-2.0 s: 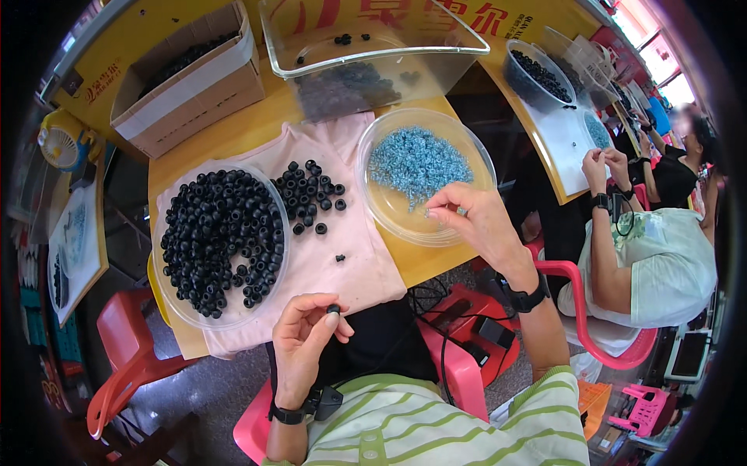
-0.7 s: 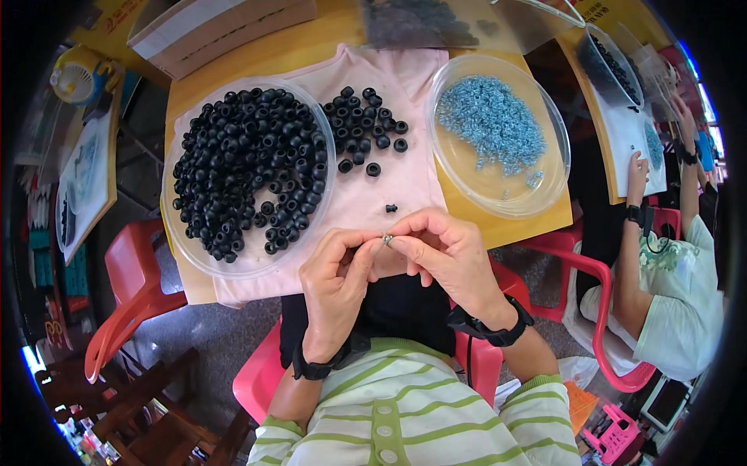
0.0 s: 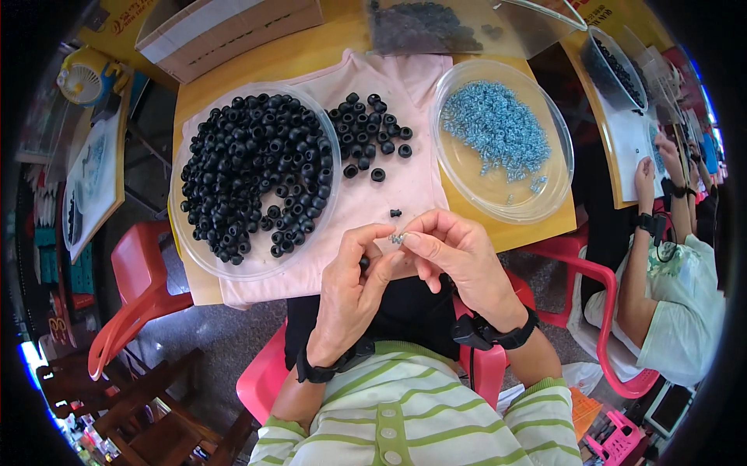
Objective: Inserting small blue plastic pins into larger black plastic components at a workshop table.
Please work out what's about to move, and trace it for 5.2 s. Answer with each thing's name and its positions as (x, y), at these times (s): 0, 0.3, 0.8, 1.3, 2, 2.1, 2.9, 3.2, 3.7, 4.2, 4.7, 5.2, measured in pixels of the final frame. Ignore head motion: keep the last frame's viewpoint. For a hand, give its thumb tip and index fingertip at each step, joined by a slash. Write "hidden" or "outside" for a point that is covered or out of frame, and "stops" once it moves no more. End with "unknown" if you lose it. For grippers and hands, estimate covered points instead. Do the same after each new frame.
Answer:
black round plastic shell: (364, 263) (357, 261) hidden hidden hidden hidden hidden hidden hidden hidden (366, 289) (371, 300)
small blue coiled pin: (398, 238) (396, 244) (399, 236) (404, 244) (402, 243) (401, 244) (402, 246) (402, 245) (417, 240) (421, 269) (426, 279) (406, 303)
small blue coiled pin: hidden hidden (391, 236) (367, 232) stops
left hand: (395, 254)/(389, 233) (388, 250)/(382, 240) (378, 245)/(371, 241) (394, 254)/(393, 231) (397, 253)/(395, 237) (396, 254)/(395, 238) (393, 253)/(391, 245) (392, 250)/(390, 251) (388, 257)/(385, 235) (384, 296)/(395, 271) (374, 295)/(371, 268) (366, 311)/(371, 272)
right hand: (412, 233)/(404, 239) (410, 238)/(403, 243) (412, 240)/(404, 236) (414, 241)/(408, 243) (414, 245)/(410, 249) (414, 245)/(410, 249) (411, 254)/(417, 246) (414, 247)/(418, 242) (422, 247)/(428, 240) (425, 278)/(430, 267) (428, 287)/(434, 276) (418, 308)/(422, 301)

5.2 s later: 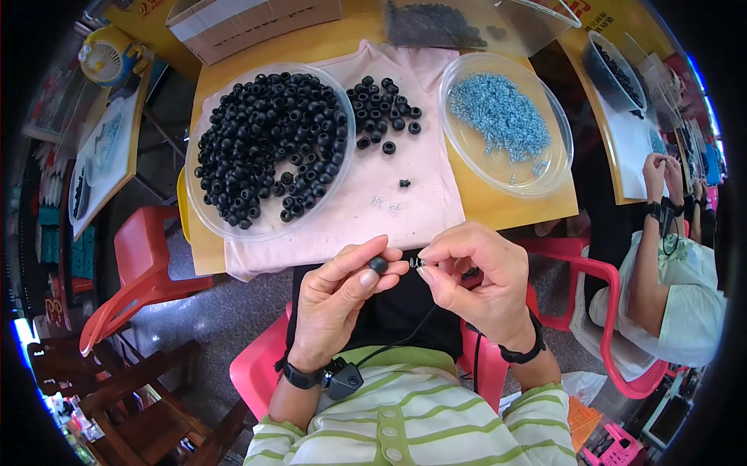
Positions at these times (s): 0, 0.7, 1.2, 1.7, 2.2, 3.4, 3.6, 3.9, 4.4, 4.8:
black round plastic shell: (378, 264) (397, 272) (396, 265) (377, 241) (385, 245) (402, 264) (406, 270) (415, 272) hidden hidden
small black plastic plunger: (404, 183) (404, 183) (404, 183) (403, 184) (415, 197) (406, 255) (409, 259) hidden hidden hidden
small blue coiled pin: (414, 262) (420, 271) (397, 254) (378, 239) (386, 243) hidden hidden hidden hidden hidden
left hand: (372, 275)/(379, 237) (385, 281)/(387, 256) (388, 275)/(388, 250) (370, 247)/(369, 231) (376, 251)/(380, 233) (389, 269)/(399, 254) (391, 277)/(402, 258) (394, 277)/(403, 256) (265, 198)/(264, 187) (286, 196)/(277, 184)
right hand: (426, 269)/(431, 258) (431, 280)/(434, 268) (420, 278)/(413, 255) (423, 200)/(414, 181) (421, 211)/(421, 192) (418, 278)/(415, 244) (415, 277)/(413, 249) (415, 271)/(415, 254) outside outside

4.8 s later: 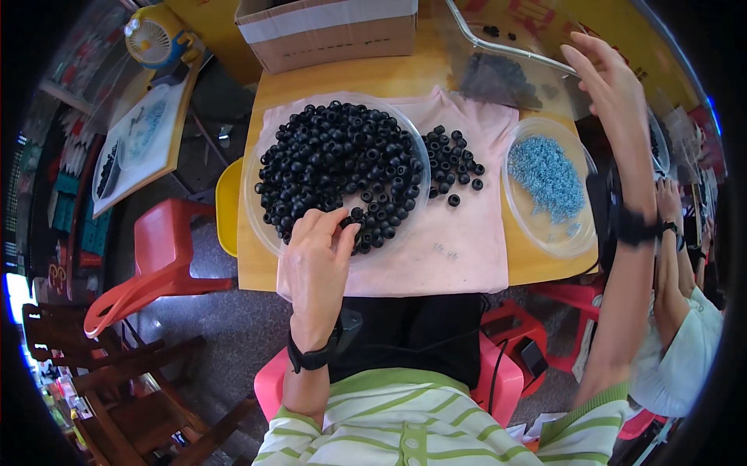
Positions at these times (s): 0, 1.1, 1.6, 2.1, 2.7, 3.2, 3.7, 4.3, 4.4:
small blue coiled pin: (451, 254) (451, 254) (451, 254) (451, 254) (452, 253) hidden hidden (450, 309) (448, 310)
black round plastic shell: hidden hidden hidden hidden (342, 228) (366, 253) (417, 287) (434, 302) (435, 304)
left hand: (350, 228)/(341, 215) (430, 275)/(433, 262) (376, 256)/(377, 241) (341, 230)/(342, 216) (343, 236)/(336, 226) (366, 264)/(356, 242) (404, 286)/(417, 266) (420, 309)/(428, 290) (423, 312)/(430, 292)

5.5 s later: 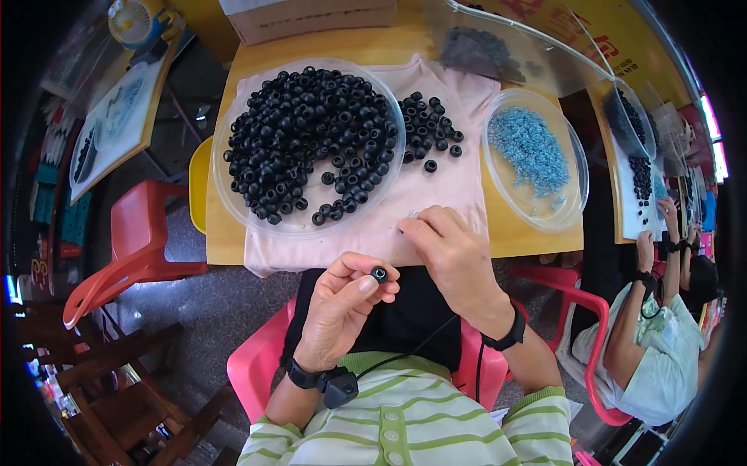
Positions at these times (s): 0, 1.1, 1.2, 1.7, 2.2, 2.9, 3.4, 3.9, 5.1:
small blue coiled pin: (381, 273) (407, 282) (404, 274) (437, 260) hidden hidden hidden hidden hidden
small black plastic plunger: (402, 230) (420, 240) (430, 235) (455, 248) (450, 254) (447, 270) hidden hidden hidden
black round plastic shell: (379, 274) (406, 284) (403, 276) (437, 261) (437, 262) (442, 279) (442, 210) hidden hidden
left hand: (367, 279)/(374, 267) (393, 288)/(406, 270) (390, 284)/(403, 267) (428, 273)/(431, 251) (427, 272)/(431, 257) (427, 282)/(436, 272) (385, 248)/(402, 235) (313, 193)/(316, 172) (407, 272)/(399, 241)
right hand: (420, 245)/(414, 231) (421, 252)/(424, 241) (431, 249)/(434, 238) (463, 254)/(457, 241) (456, 263)/(455, 250) (447, 288)/(460, 273) (452, 231)/(466, 203) (521, 24)/(539, 29) (449, 262)/(453, 249)

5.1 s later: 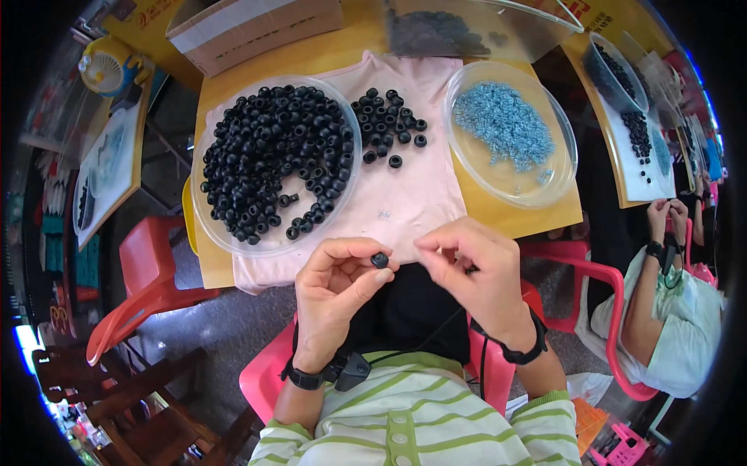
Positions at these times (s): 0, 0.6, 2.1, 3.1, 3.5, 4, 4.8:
small blue coiled pin: (383, 214) (383, 214) (401, 234) (389, 254) (390, 256) (411, 267) hidden
black round plastic shell: (379, 260) (388, 263) (374, 270) (388, 257) (388, 258) (409, 269) (413, 281)
small black plastic plunger: hidden hidden (415, 206) (415, 206) (418, 226) (422, 260) (419, 273)
left hand: (384, 274)/(371, 244) (387, 279)/(389, 247) (368, 279)/(369, 256) (382, 267)/(383, 248) (385, 267)/(382, 249) (402, 281)/(403, 258) (400, 291)/(407, 276)
right hand: (425, 258)/(426, 245) (407, 266)/(410, 256) (408, 244)/(410, 233) (431, 236)/(422, 215) (435, 228)/(427, 215) (433, 262)/(426, 248) (428, 276)/(424, 263)

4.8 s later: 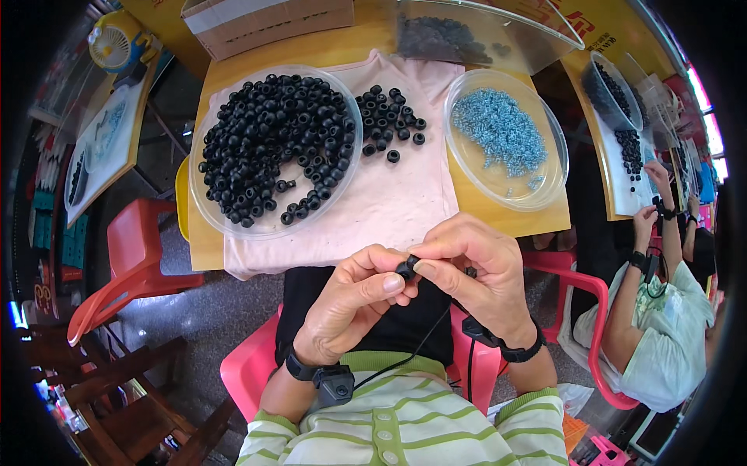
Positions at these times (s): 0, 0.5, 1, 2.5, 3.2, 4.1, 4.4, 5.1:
black round plastic shell: (405, 270) (406, 272) (394, 241) hidden hidden hidden hidden hidden
black round plastic shell: hidden hidden hidden (374, 235) (379, 251) (401, 265) (399, 276) (350, 268)
small blue coiled pin: hidden hidden hidden hidden hidden (420, 256) (405, 272) (353, 266)
left hand: (393, 279)/(400, 266) (390, 275)/(403, 265) (374, 255)/(381, 239) (367, 244)/(367, 223) (373, 257)/(376, 243) (394, 278)/(394, 254) (393, 292)/(398, 264) (340, 273)/(352, 258)
right hand: (421, 265)/(417, 253) (418, 285)/(417, 256) (411, 247)/(413, 224) (509, 191)/(510, 189) (503, 177)/(503, 171) (428, 261)/(423, 241) (410, 282)/(408, 263) (347, 226)/(343, 210)

